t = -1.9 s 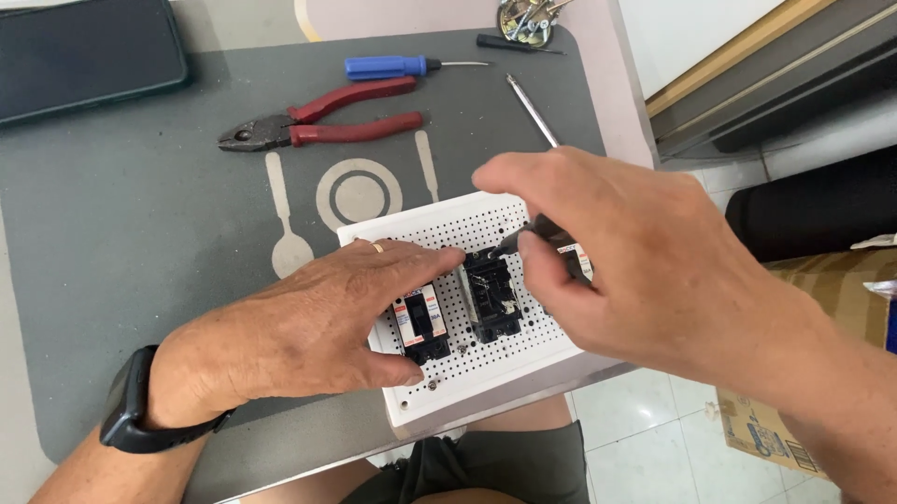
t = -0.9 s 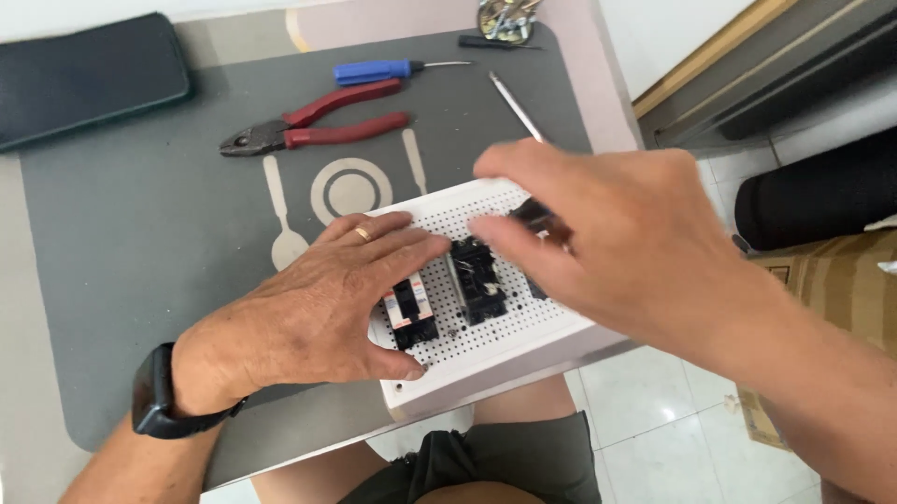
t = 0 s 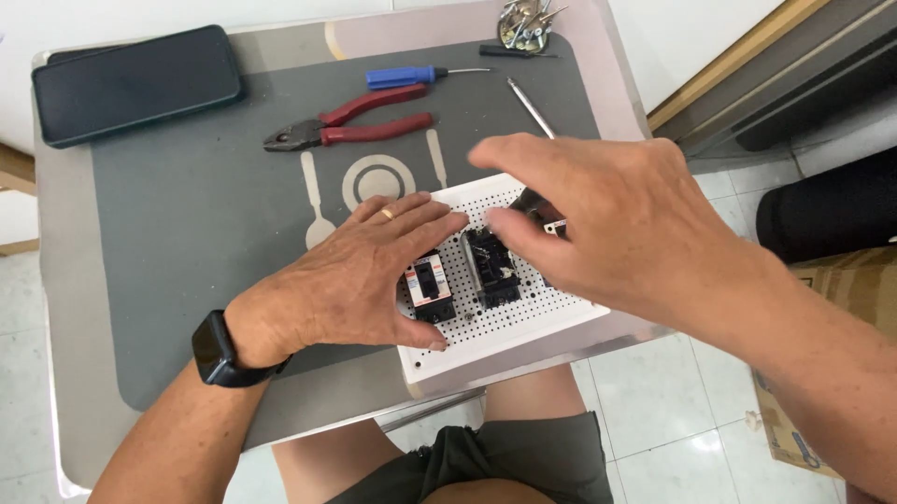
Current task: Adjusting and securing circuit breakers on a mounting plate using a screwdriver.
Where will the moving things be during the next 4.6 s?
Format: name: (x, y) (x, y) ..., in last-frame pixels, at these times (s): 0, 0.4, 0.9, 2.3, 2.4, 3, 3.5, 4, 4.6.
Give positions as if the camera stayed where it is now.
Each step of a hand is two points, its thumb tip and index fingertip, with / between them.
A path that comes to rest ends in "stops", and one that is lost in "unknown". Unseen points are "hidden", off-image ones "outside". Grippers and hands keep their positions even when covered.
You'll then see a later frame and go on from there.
black precision screwdriver with blue band: (531, 202) (539, 188) (525, 198) (538, 193) (538, 193) (545, 194) (554, 189) (545, 201) (530, 199)
right hand: (520, 198)/(486, 160) (501, 192)/(478, 156) (521, 207)/(472, 151) (509, 203)/(501, 131) (533, 198)/(498, 138) (555, 209)/(505, 132) (577, 204)/(514, 128) (554, 211)/(505, 143) (540, 194)/(481, 157)

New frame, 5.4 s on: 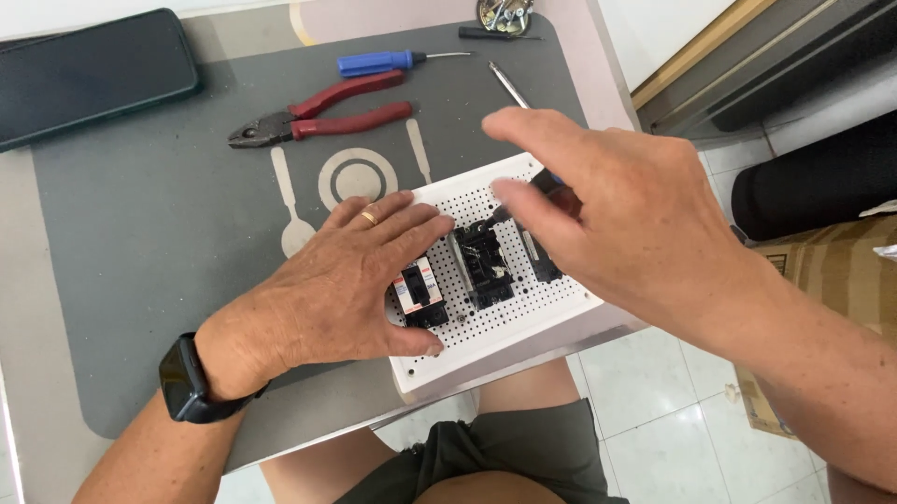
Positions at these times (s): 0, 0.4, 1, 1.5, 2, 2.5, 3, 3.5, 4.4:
black precision screwdriver with blue band: (542, 183) (534, 185) (628, 233) (606, 273) (604, 279) (601, 287) (597, 281) (594, 275) (587, 257)
right hand: (504, 201)/(486, 126) (544, 200)/(484, 129) (627, 234)/(595, 165) (607, 272)/(577, 236) (606, 271)/(579, 243) (599, 277)/(573, 253) (597, 274)/(567, 245) (598, 270)/(565, 237) (566, 260)/(556, 221)

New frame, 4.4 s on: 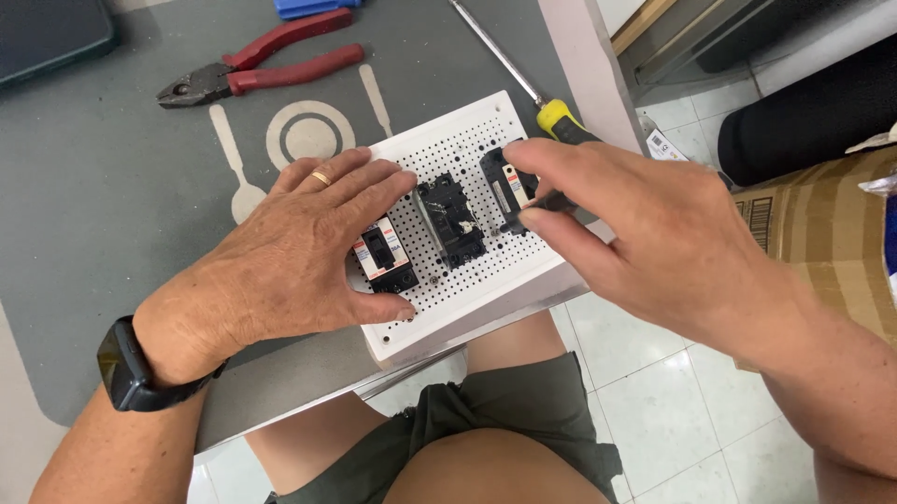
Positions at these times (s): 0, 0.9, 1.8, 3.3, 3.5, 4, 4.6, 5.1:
black precision screwdriver with blue band: (554, 203) (556, 210) (588, 215) hidden hidden hidden (585, 224) hidden
left hand: (403, 316)/(408, 175) (403, 315)/(410, 176) (403, 312)/(409, 175) (407, 309)/(344, 214) (404, 306)/(343, 214) stops
right hand: (532, 209)/(518, 165) (513, 203)/(504, 178) (547, 181)/(548, 180) (500, 201)/(495, 204) (519, 231)/(476, 219) (495, 239)/(440, 248) (564, 216)/(538, 201) (480, 233)/(520, 229)

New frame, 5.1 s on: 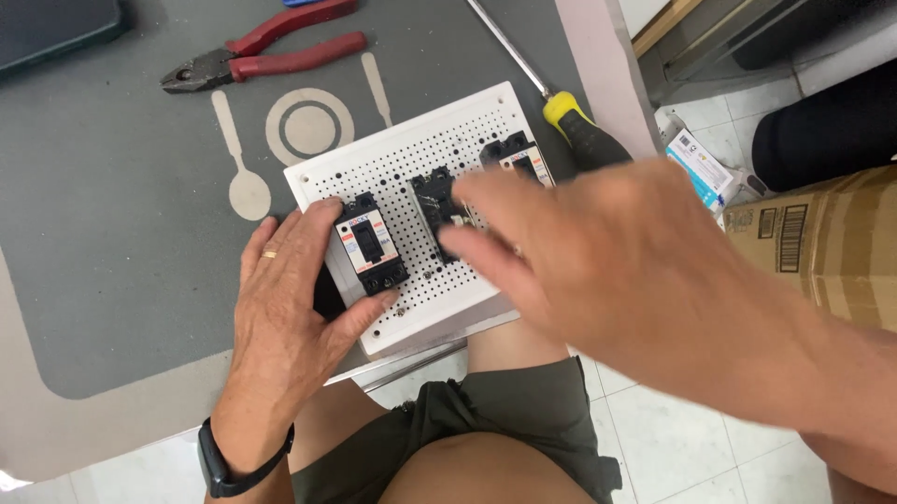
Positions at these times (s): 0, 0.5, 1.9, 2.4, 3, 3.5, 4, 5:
right hand: (460, 231)/(500, 228) (498, 218)/(443, 206) (495, 223)/(464, 215) (485, 226)/(460, 219) (505, 245)/(446, 206) (496, 252)/(447, 230) (474, 250)/(456, 179) (509, 231)/(460, 207)

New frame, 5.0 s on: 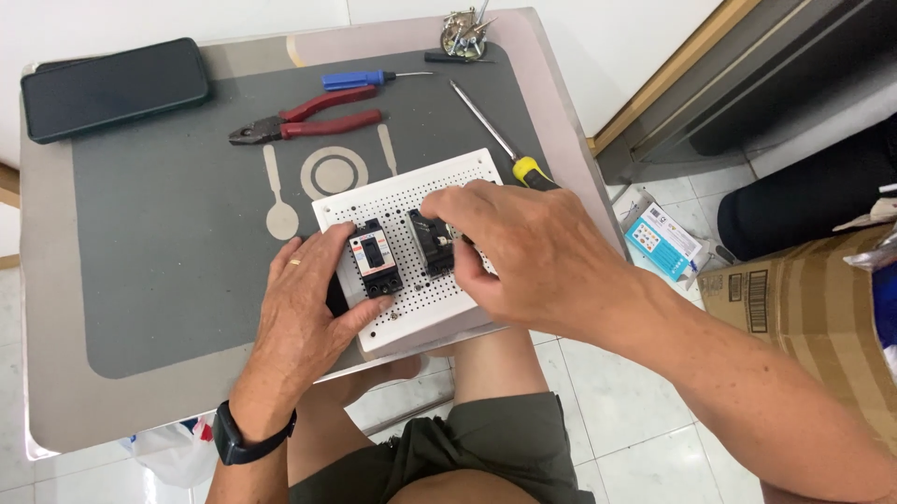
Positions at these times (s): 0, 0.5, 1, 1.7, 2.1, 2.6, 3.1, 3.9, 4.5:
black precision screwdriver with blue band: hidden hidden hidden hidden (469, 236) (473, 239) (478, 241) (484, 236) (488, 233)
right hand: (474, 231)/(439, 209) (450, 225)/(453, 236) (449, 226)/(427, 221) (438, 238)/(427, 209) (451, 243)/(421, 199) (466, 247)/(424, 224) (443, 242)/(440, 206) (464, 249)/(428, 220) (465, 240)/(476, 219)

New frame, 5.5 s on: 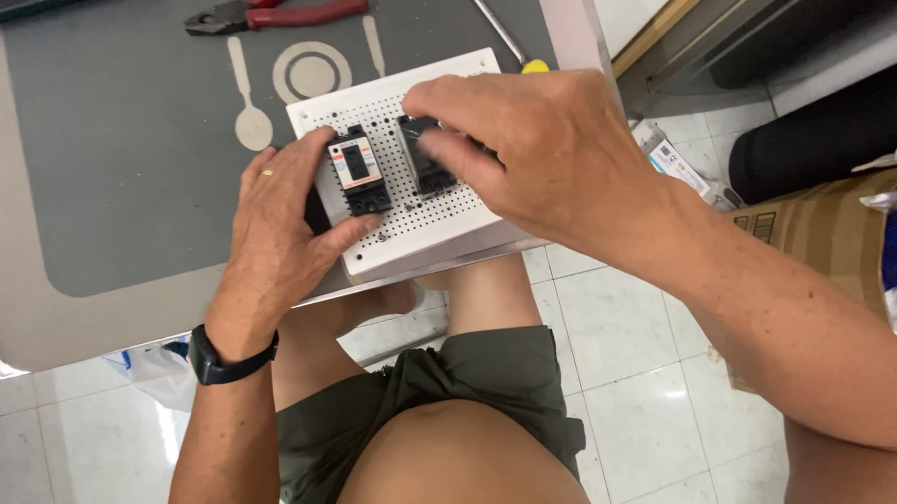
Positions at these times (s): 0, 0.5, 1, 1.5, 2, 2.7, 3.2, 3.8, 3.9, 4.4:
right hand: (435, 141)/(410, 103) (476, 156)/(388, 117) (472, 146)/(478, 127) (437, 156)/(502, 134) (450, 136)/(394, 108) (457, 116)/(447, 115) (438, 148)/(420, 101) (451, 153)/(393, 130) (436, 147)/(408, 112) (461, 153)/(470, 131)

